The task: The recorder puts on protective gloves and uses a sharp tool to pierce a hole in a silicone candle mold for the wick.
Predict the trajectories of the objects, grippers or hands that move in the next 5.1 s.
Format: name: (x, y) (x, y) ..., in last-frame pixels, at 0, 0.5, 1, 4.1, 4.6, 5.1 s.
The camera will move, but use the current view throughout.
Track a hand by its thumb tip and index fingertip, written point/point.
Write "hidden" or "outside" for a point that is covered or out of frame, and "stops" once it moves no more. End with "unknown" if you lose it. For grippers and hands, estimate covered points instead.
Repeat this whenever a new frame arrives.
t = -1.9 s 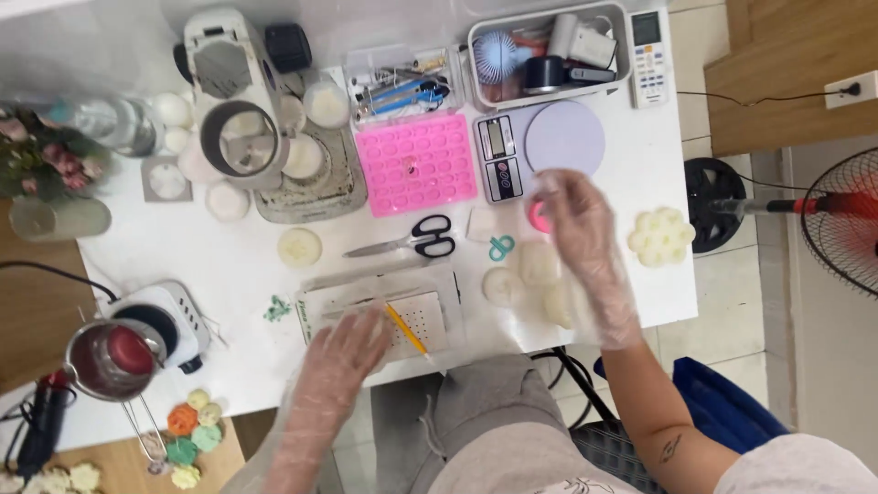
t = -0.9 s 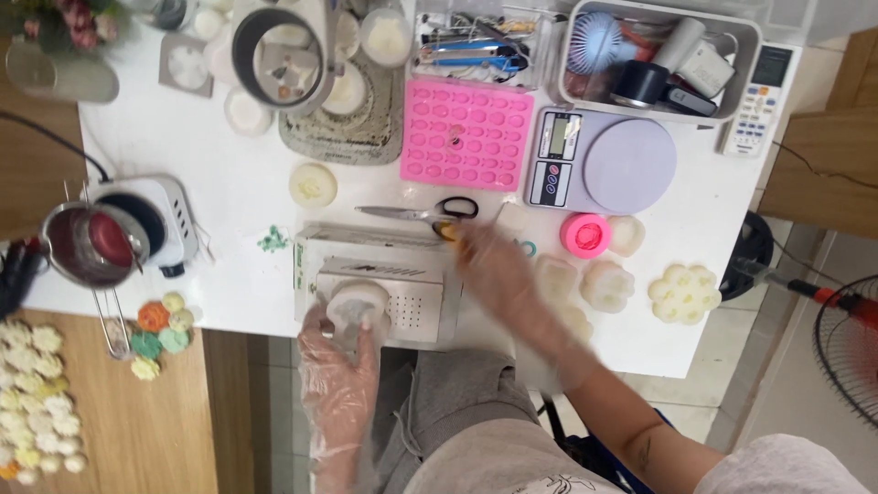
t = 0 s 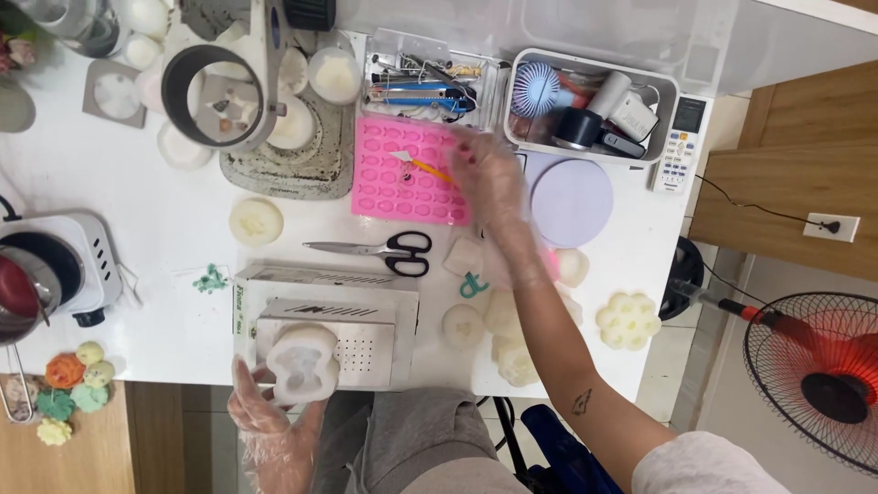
right hand: (451, 153)/(452, 129) (483, 105)/(490, 81) (475, 99)/(466, 81) (464, 75)/(463, 76) (488, 102)/(484, 84) (458, 105)/(458, 77)

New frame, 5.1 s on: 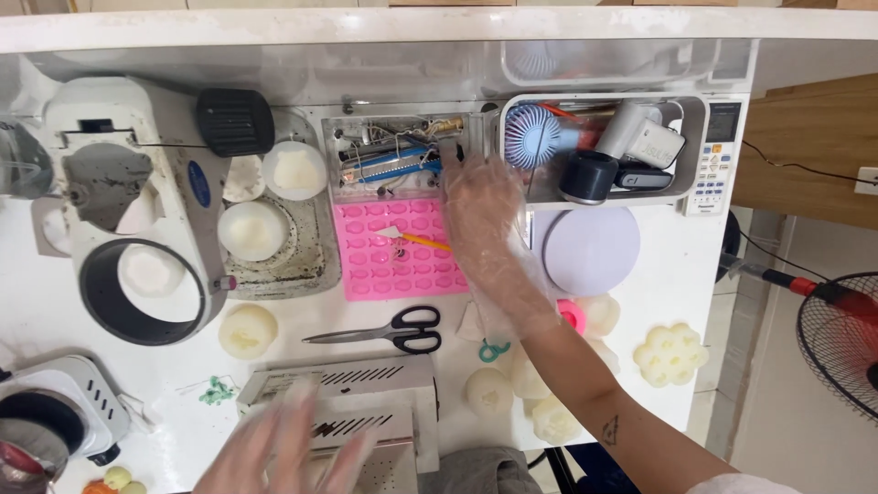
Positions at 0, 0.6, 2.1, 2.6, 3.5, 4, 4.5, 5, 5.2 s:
metal tweezers: hidden hidden hidden hidden hidden hidden (375, 146) (401, 151) (396, 157)
left hand: (366, 401)/(322, 353) (413, 257)/(396, 226) (431, 318)/(417, 283) (427, 328)/(410, 294) (437, 319)/(417, 282) (414, 224)/(408, 193) (412, 175)/(405, 176) (477, 157)/(481, 177) (407, 156)/(406, 160)
right hand: (457, 175)/(453, 145) (471, 166)/(467, 134) (436, 125)/(454, 113) (467, 154)/(476, 143) (475, 178)/(475, 163) (487, 163)/(487, 146) (481, 157)/(483, 141) (486, 160)/(491, 149) (521, 144)/(525, 134)

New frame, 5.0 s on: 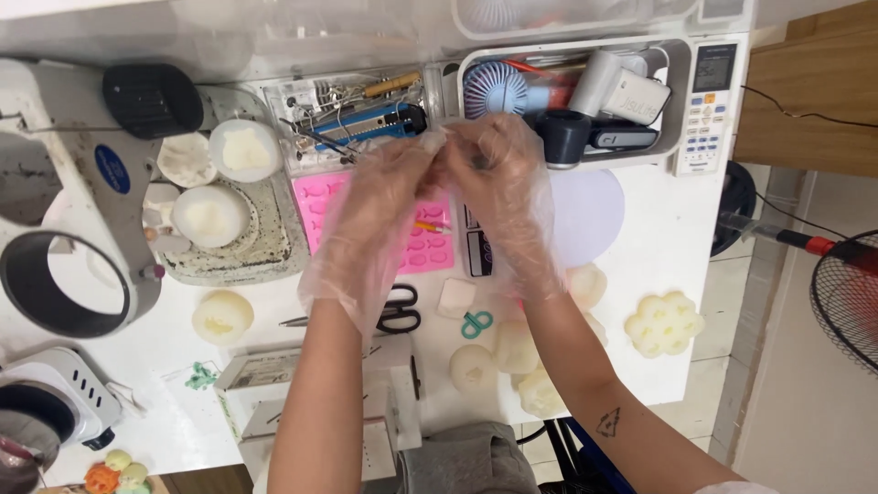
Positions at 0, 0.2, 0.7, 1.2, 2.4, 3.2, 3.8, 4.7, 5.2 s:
thin white candle wick: (442, 132) hidden hidden hidden hidden hidden hidden (398, 95) (367, 462)
metal tweezers: (321, 140) (310, 149) (278, 178) (232, 218) (232, 218) (334, 158) (380, 126) (394, 136) (394, 136)
left hand: (434, 136)/(443, 156) (355, 138)/(360, 140) (369, 358)/(372, 332) (382, 364)/(389, 337) (377, 370)/(382, 343) (376, 376)/(381, 346) (377, 375)/(380, 344) (375, 392)/(379, 360) outside/(336, 420)
right hand: (447, 138)/(450, 126) (480, 120)/(485, 108) (418, 138)/(408, 123) (362, 158)/(406, 159) (372, 105)/(408, 128) (398, 137)/(416, 130) (443, 108)/(455, 106) (401, 87)/(409, 92) (375, 465)/(387, 456)

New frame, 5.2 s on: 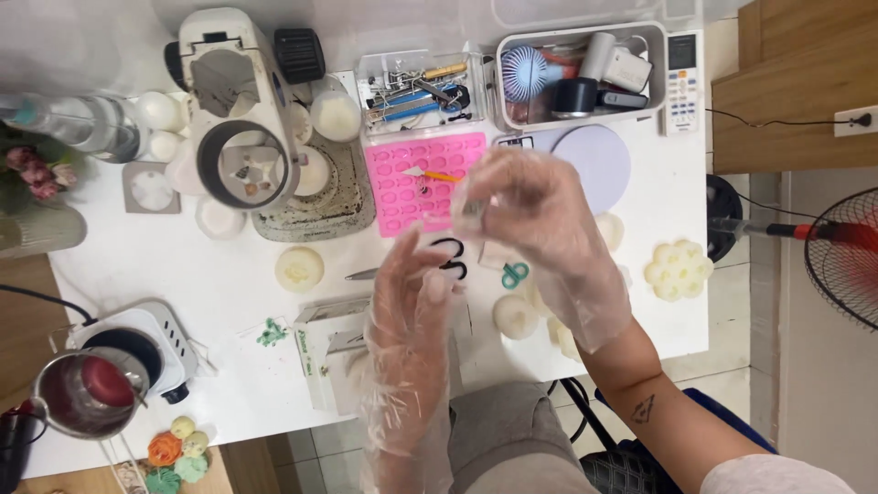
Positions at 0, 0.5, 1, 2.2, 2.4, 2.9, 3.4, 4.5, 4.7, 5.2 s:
thin white candle wick: (456, 220) (446, 467) outside outside outside (345, 478) (356, 361) (365, 344) (392, 346) (505, 239)
left hand: (445, 282)/(421, 236) (430, 461)/(440, 431) outside outside outside (322, 491)/(346, 463) (271, 419)/(293, 376) (276, 402)/(294, 372) (287, 387)/(300, 360) (314, 356)/(315, 330)
right hand: (461, 222)/(470, 211) outside/(473, 480) outside outside outside (364, 487)/(353, 463) (360, 374)/(364, 362) (367, 348)/(377, 344) (395, 348)/(400, 346) (510, 242)/(509, 237)

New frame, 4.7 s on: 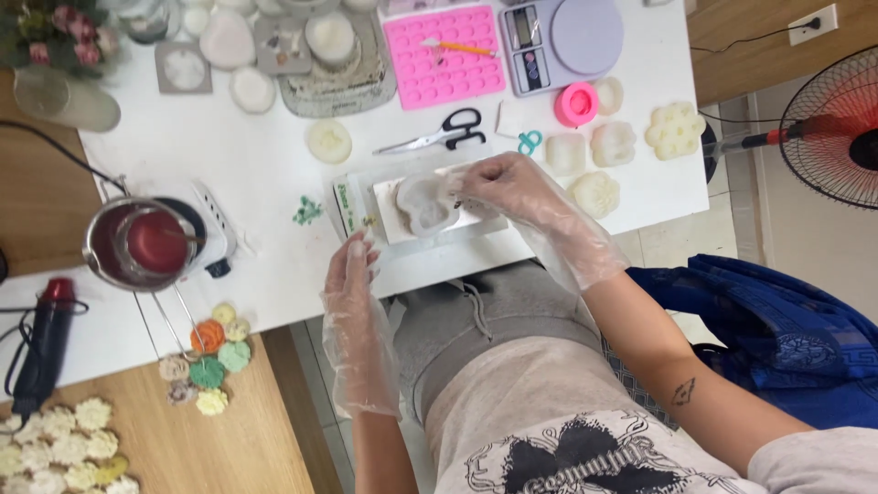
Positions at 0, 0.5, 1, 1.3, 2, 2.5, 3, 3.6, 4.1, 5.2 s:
white silicone candle mold: (427, 204) (427, 204) (431, 199) (424, 205) (418, 196) (434, 212) (437, 220) (428, 229) (429, 243) (432, 229)
thin white candle wick: (454, 189) (540, 87) hidden hidden hidden hidden hidden hidden hidden hidden
left hand: (359, 247)/(362, 235) (389, 190)/(382, 180) (449, 191)/(419, 168) (435, 196)/(409, 179) (427, 185)/(401, 171) (413, 196)/(384, 190) (420, 224)/(407, 203) (422, 226)/(412, 208) (452, 269)/(414, 237) (430, 233)/(419, 231)
right hand: (459, 186)/(460, 193) (547, 83)/(542, 90) outside outside outside (480, 132)/(483, 140) (465, 221)/(472, 220) (441, 234)/(445, 234) (432, 232)/(443, 232) (441, 218)/(441, 187)

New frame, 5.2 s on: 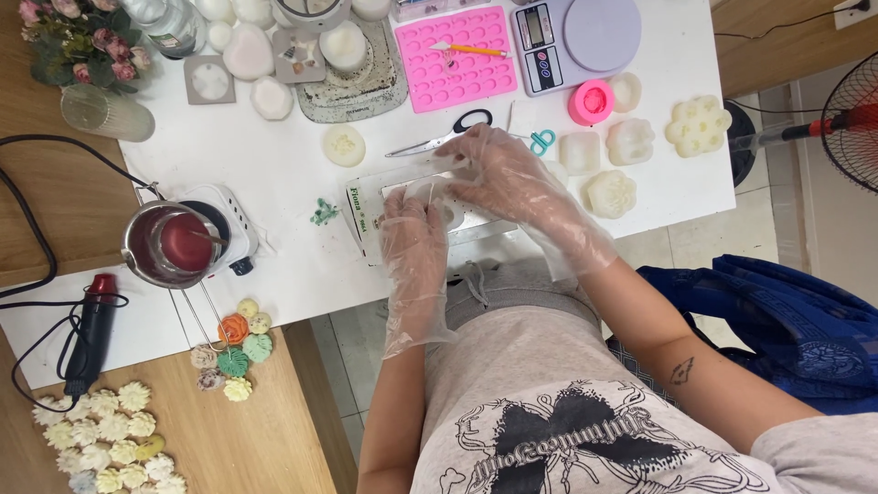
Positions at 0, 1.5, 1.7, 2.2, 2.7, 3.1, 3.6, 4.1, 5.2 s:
white silicone candle mold: (436, 202) (479, 191) (397, 205) (390, 191) (401, 276) (416, 257) (440, 228) (428, 210) outside
left hand: (434, 205)/(424, 204) (477, 179)/(467, 180) (366, 195)/(375, 196) (351, 186)/(360, 183) (374, 270)/(379, 272) (390, 252)/(401, 257) (419, 219)/(427, 228) (411, 211)/(411, 203) outside
right hand: (442, 186)/(442, 158) (508, 224)/(512, 118) (531, 202)/(526, 186) (524, 64)/(524, 61) outside outside outside outside outside

